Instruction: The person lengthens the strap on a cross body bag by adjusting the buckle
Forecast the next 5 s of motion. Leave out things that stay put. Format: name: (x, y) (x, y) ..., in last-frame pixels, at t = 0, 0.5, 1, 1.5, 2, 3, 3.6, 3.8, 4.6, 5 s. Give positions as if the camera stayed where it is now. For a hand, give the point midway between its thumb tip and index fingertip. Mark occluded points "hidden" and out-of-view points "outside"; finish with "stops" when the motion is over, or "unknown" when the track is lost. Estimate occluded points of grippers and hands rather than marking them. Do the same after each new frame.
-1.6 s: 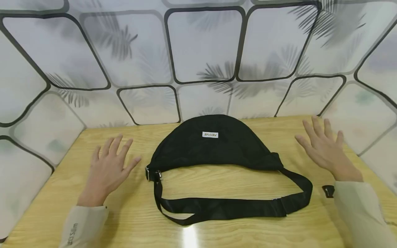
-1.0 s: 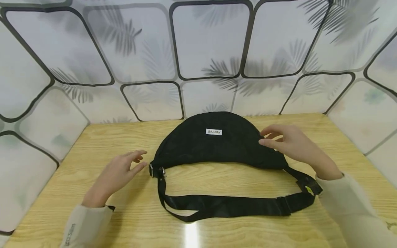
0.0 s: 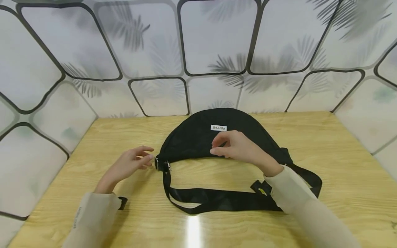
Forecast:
left hand: (153, 153) (154, 153) (154, 154) (157, 156) (159, 157) (160, 158) (160, 154) (162, 150) (163, 154) (165, 156)
right hand: (211, 150) (194, 159) (181, 165) (170, 173) (170, 191) (183, 188) (191, 166) (187, 160) (173, 154) (173, 156)

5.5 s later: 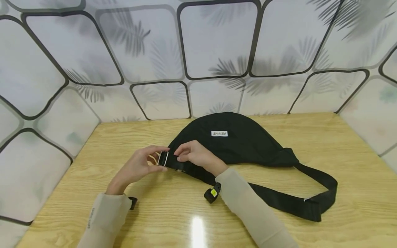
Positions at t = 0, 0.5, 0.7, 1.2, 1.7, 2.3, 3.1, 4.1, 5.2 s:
right hand: (176, 158) (176, 157) (175, 157) (176, 160) (175, 161) (183, 162) (186, 162) (186, 161) (169, 158)

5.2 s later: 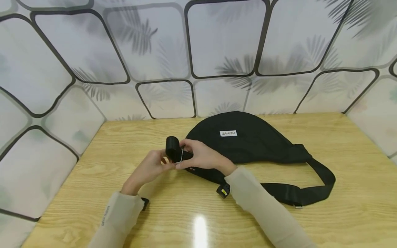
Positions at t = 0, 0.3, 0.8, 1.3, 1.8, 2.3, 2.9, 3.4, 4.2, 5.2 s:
left hand: (177, 163) (178, 161) (181, 161) (180, 159) (179, 159) (178, 159) (177, 160) (177, 161) (177, 162) (196, 154)
right hand: (175, 157) (173, 158) (175, 159) (185, 157) (193, 158) (200, 157) (207, 157) (213, 158) (220, 160) (217, 156)

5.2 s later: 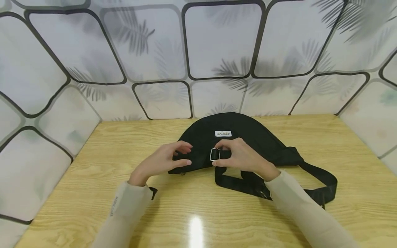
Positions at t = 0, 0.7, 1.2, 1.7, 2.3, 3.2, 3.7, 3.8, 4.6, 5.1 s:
left hand: (193, 155) (213, 159) (216, 157) (219, 156) (219, 158) (214, 156) (215, 156) (217, 158) (214, 154) (214, 154)
right hand: (213, 157) (213, 157) (214, 157) (215, 157) (221, 153) (227, 156) (224, 155) (222, 155) stops

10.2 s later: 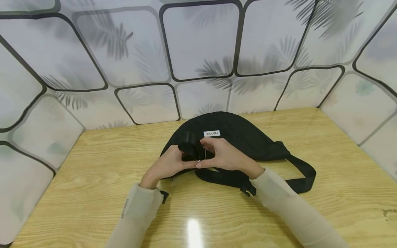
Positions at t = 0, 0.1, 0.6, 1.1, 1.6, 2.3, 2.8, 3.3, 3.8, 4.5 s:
left hand: (200, 159) (201, 158) (201, 158) (200, 157) (200, 157) (198, 156) (198, 156) (189, 154) (183, 154) (174, 153)
right hand: (195, 155) (197, 154) (197, 155) (198, 155) (200, 156) (206, 153) (212, 153) (219, 150) (224, 149) (234, 147)

